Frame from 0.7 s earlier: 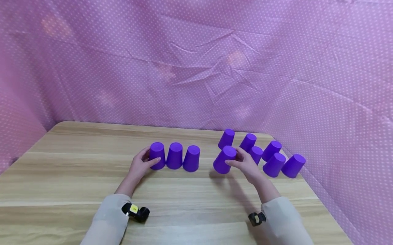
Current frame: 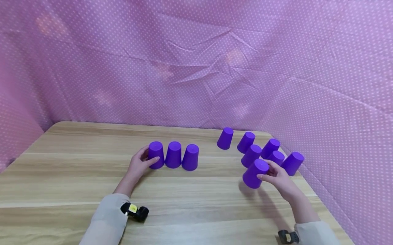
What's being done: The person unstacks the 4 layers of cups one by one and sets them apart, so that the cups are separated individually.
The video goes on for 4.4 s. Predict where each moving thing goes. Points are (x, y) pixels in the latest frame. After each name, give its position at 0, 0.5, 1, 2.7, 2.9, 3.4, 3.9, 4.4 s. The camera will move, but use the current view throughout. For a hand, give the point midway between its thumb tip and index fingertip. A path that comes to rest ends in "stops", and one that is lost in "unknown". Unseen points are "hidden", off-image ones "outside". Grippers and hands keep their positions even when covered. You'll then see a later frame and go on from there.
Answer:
purple plastic cup: (255, 174) (286, 176) (302, 182) (311, 184) stops
right hand: (255, 169) (287, 172) (302, 174) (312, 172) (316, 168) (314, 153) (282, 145) (240, 148)

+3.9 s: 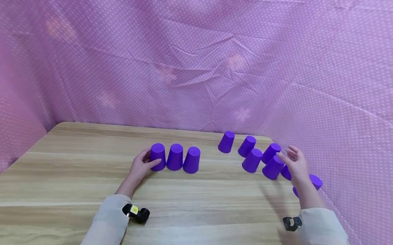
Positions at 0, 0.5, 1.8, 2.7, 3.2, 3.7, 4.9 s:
purple plastic cup: (192, 160) (192, 160) (192, 160) (192, 160) (191, 159) (197, 156) (235, 166)
right hand: (281, 149) (239, 151) (196, 154) (191, 154) (191, 152) (196, 150) (236, 161)

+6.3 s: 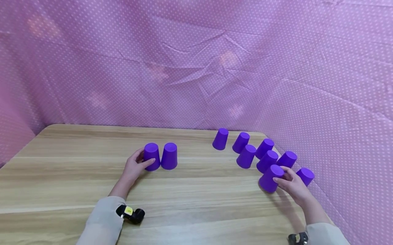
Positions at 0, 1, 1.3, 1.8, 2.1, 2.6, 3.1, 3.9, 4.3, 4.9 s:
right hand: (272, 174) (277, 176) (278, 175) (279, 167) (282, 155) (261, 139) (229, 136) (196, 141) (185, 145) (173, 150)

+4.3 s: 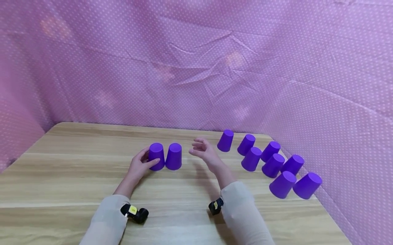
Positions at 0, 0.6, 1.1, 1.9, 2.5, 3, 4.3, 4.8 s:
purple plastic cup: (174, 157) (174, 157) (174, 156) (177, 156) (193, 154) (207, 153) (248, 171) (254, 176)
right hand: (189, 145) (177, 150) (171, 152) (174, 151) (192, 149) (207, 149) (248, 166) (253, 173)

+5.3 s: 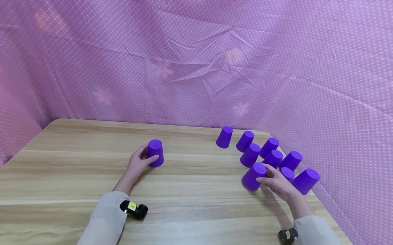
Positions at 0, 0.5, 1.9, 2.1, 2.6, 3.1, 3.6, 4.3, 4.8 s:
purple plastic cup: (155, 153) (155, 153) (156, 153) (157, 152) (169, 150) (186, 143) (208, 144) (222, 146) (230, 151)
left hand: (151, 149) (151, 149) (152, 148) (154, 147) (167, 145) (183, 138) (206, 139) (220, 141) (228, 146)

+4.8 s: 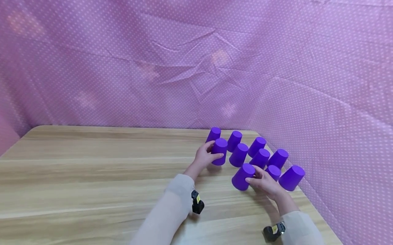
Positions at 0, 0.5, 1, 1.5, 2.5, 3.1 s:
purple plastic cup: (219, 152) (220, 159) stops
left hand: (216, 147) (218, 154) (218, 156) (216, 155) (215, 154) (215, 152)

